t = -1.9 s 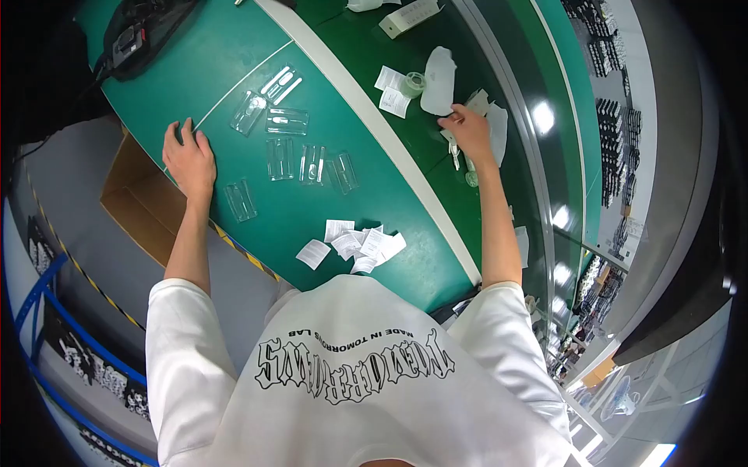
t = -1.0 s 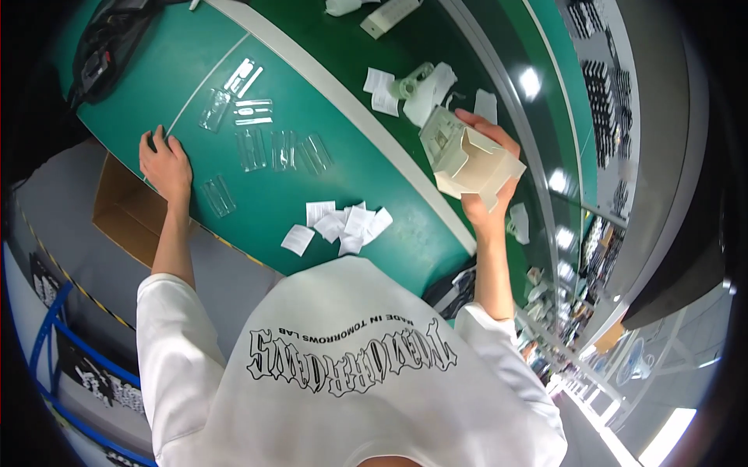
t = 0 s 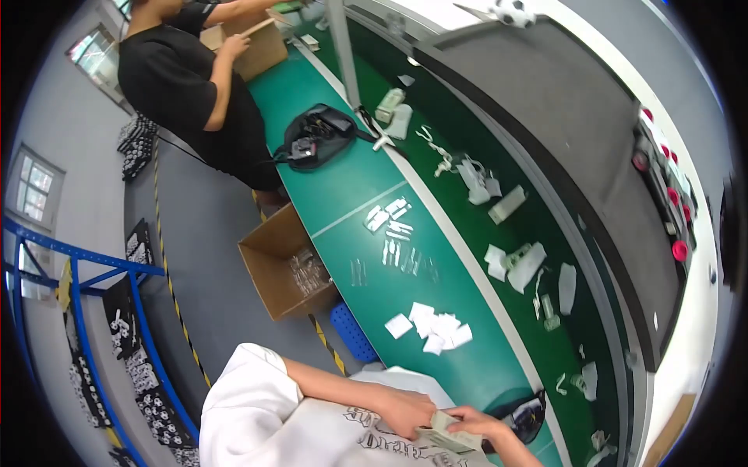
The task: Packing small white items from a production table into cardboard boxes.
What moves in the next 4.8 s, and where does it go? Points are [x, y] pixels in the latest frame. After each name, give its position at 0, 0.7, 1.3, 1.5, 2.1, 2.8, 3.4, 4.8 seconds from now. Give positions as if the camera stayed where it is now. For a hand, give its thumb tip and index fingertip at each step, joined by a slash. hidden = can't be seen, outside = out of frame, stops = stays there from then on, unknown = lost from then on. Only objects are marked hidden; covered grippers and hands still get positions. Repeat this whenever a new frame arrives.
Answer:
white plastic sleeve: [526, 266] [526, 266] [565, 299] [581, 311] [603, 375] stops
small cream carton: [451, 433] [555, 349] [591, 419] stops
white paper leaflet: [498, 270] [498, 270] [498, 270] [511, 309] [514, 325] [510, 339] [506, 340] [430, 350]
white paper leaflet: [494, 255] [494, 255] [494, 255] [494, 255] [494, 255] [528, 327] [511, 335] [448, 352]
clear plastic tray: hidden [458, 351] hidden hidden hidden hidden hidden [392, 286]
left hand: [417, 437]/[433, 429] [453, 353]/[461, 347] [509, 281]/[514, 257] [511, 305]/[520, 281] [499, 281]/[501, 273] [404, 337]/[404, 333] [400, 336]/[402, 330] [379, 240]/[382, 233]
right hand: [442, 430]/[432, 416] [557, 350]/[567, 346] [556, 307]/[558, 312] [564, 314]/[575, 305] [523, 328]/[531, 307] [509, 338]/[526, 321] [508, 328]/[511, 333] [498, 269]/[500, 263]

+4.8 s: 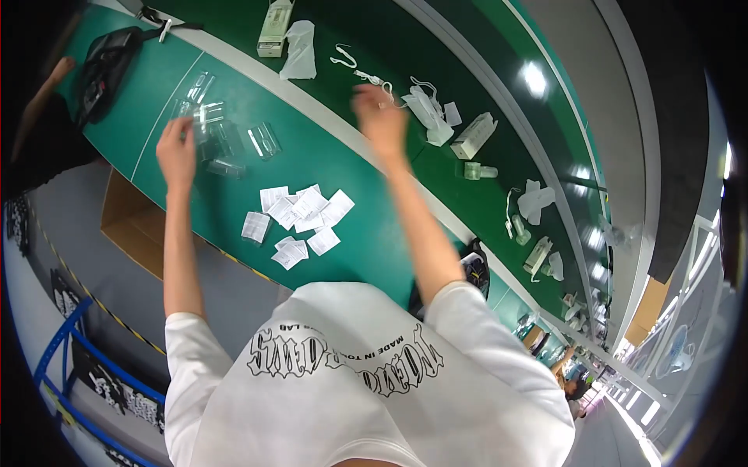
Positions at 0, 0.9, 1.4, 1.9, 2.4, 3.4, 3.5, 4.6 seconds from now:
small cream carton: [473, 135] [473, 135] [480, 169] [510, 199] [501, 181] hidden hidden [526, 248]
white plastic sleeve: [429, 116] [429, 116] [429, 116] [429, 116] [429, 116] [500, 193] [490, 202] [502, 199]
white plastic sleeve: [299, 51] [299, 51] [299, 51] [299, 51] [299, 51] [299, 51] [299, 51] [432, 146]
left hand: [191, 130]/[192, 121] [217, 219]/[213, 204] [264, 232]/[265, 214] [364, 267]/[377, 252] [318, 272]/[326, 260] [309, 257]/[317, 250] [308, 256]/[316, 249] [278, 268]/[283, 262]
right hand: [360, 103]/[363, 95] [344, 117]/[362, 84] [466, 174]/[496, 158] [492, 200]/[511, 196] [473, 184]/[485, 171] [521, 202]/[524, 204] [506, 206]/[510, 206] [438, 111]/[442, 111]

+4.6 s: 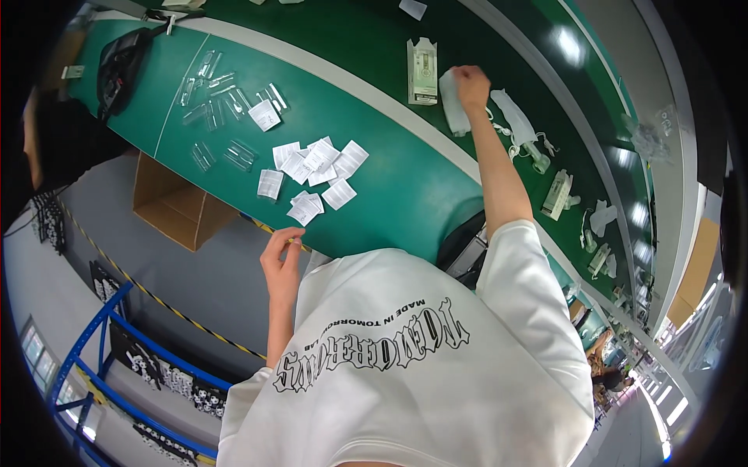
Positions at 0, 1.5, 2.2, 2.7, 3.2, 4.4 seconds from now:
white plastic sleeve: [453, 102] [501, 130] hidden hidden hidden hidden
small cream carton: [422, 71] [434, 88] [540, 171] stops
white paper leaflet: [413, 8] [413, 8] [458, 42] hidden hidden hidden
white plastic sleeve: outside outside outside outside [342, 11] [499, 103]
left hand: [298, 241]/[303, 234] [322, 211]/[329, 204] [295, 240]/[299, 234] [279, 233]/[281, 226] [287, 262]/[289, 255] [300, 300]/[303, 307]
right hand: [457, 66]/[462, 67] [431, 119]/[451, 90] [453, 47]/[458, 38] [383, 35]/[404, 25] [408, 43]/[404, 29] [439, 18]/outside

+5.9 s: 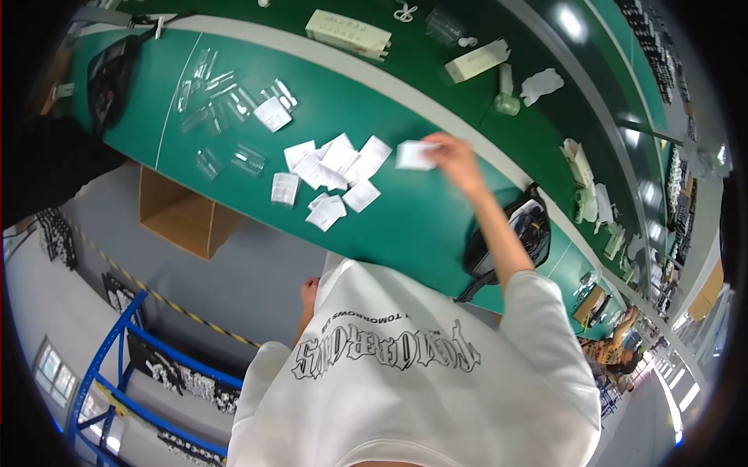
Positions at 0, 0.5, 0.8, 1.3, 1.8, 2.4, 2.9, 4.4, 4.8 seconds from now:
white paper leaflet: [272, 113] [272, 113] [272, 113] [272, 113] [272, 113] [272, 113] [277, 158] hidden hidden
white paper leaflet: [415, 155] [337, 161] [337, 161] [337, 161] [337, 161] [337, 161] hidden hidden hidden
clear plastic tray: [445, 26] [462, 30] [459, 39] [487, 45] [269, 88] hidden hidden hidden hidden
white plastic sleeve: outside outside outside outside outside outside outside [491, 5] [450, 43]
left hand: [318, 279]/[322, 281] [323, 287]/[327, 288] [324, 287]/[328, 288] [324, 284]/[329, 286] [321, 284]/[325, 285] [326, 289]/[331, 291] [296, 275]/[302, 276] [312, 294]/[318, 293] [308, 272]/[312, 270]
right hand: [424, 156]/[422, 147] [452, 40]/[459, 16] [449, 47]/[457, 21] [471, 45]/[477, 29] [268, 82]/[265, 47] [264, 99]/[247, 64] [320, 140]/[307, 130] [497, 8]/[495, 4] [493, 91]/[493, 71]

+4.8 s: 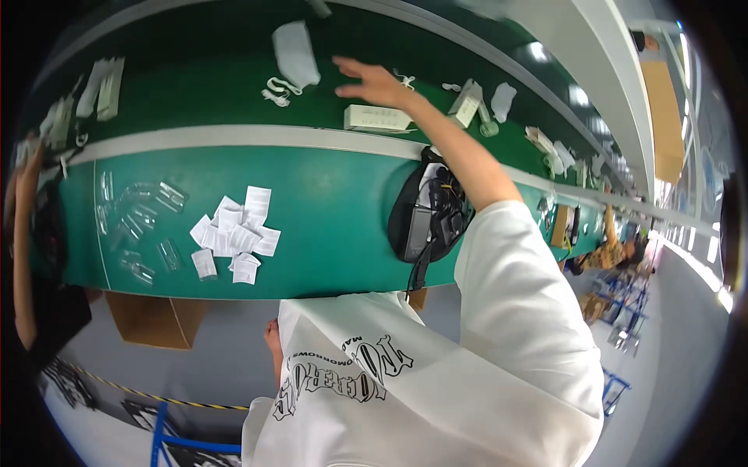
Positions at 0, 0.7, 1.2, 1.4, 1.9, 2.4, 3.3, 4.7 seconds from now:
small cream carton: [378, 118] [378, 118] [469, 157] [476, 155] [433, 198] [465, 110] [425, 111] hidden
small cream carton: [466, 104] [466, 104] [466, 104] [466, 104] [509, 159] [514, 151] [489, 154] hidden
small cream carton: hidden hidden hidden hidden hidden hidden [150, 103] [217, 77]
small cream carton: hidden hidden hidden hidden hidden hidden [185, 73] [211, 82]
left hand: [275, 321]/[279, 318] [376, 195]/[381, 172] [493, 169]/[514, 140] [495, 180]/[506, 145] [437, 212]/[431, 177] [472, 111]/[445, 90] [260, 284]/[264, 289] [254, 93]/[236, 72]
right hand: [347, 83]/[342, 64] [469, 162]/[472, 155] [500, 231]/[501, 227] [496, 160]/[509, 157] [520, 159]/[535, 147] [501, 157]/[507, 152] [221, 76]/[244, 43] [309, 42]/[326, 15]

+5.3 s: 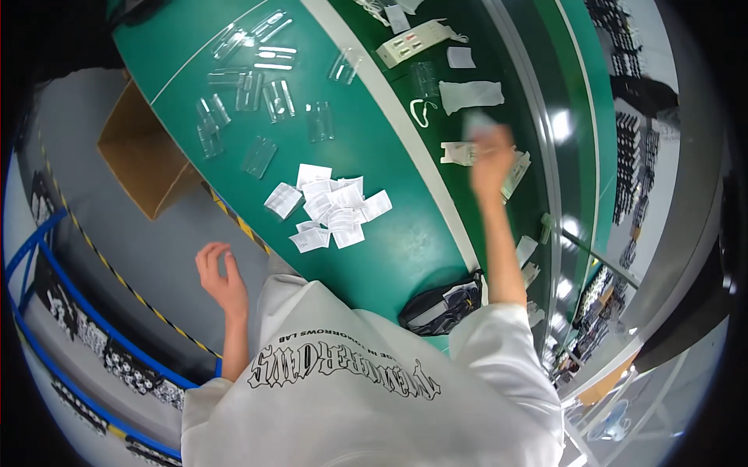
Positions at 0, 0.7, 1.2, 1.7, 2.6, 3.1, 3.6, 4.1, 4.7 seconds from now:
white paper leaflet: [478, 124] [358, 178] stops
white paper leaflet: [460, 57] [464, 86] [380, 199] stops
clear plastic tray: [424, 79] [424, 79] [448, 112] [211, 156] hidden hidden hidden hidden hidden
white paper leaflet: [397, 19] [397, 19] [397, 19] [426, 75] [281, 168] stops
clear plastic tray: hidden [391, 32] [391, 32] [391, 32] [439, 84] [321, 114] stops
white plastic sleeve: hidden [409, 28] [409, 28] [409, 28] [409, 28] [409, 28] [470, 102] [485, 113] [460, 131]
white plastic sleeve: [471, 95] [471, 95] [471, 95] [471, 95] [471, 95] [471, 95] [471, 95] [471, 95] [519, 275]
left hand: [233, 253]/[233, 245] [296, 249]/[298, 244] [287, 245]/[290, 240] [286, 247]/[288, 243] [233, 261]/[234, 257] [234, 238]/[237, 232] [240, 252]/[244, 247] [256, 254]/[261, 250] [272, 287]/[277, 284]
right hand: [473, 143]/[476, 141] [465, 106]/[462, 95] [443, 118]/[458, 97] [427, 79]/[435, 64] [447, 83]/[451, 75] [430, 85]/[445, 72] [495, 108]/[496, 108] [539, 136]/[536, 129] [510, 222]/[512, 217]

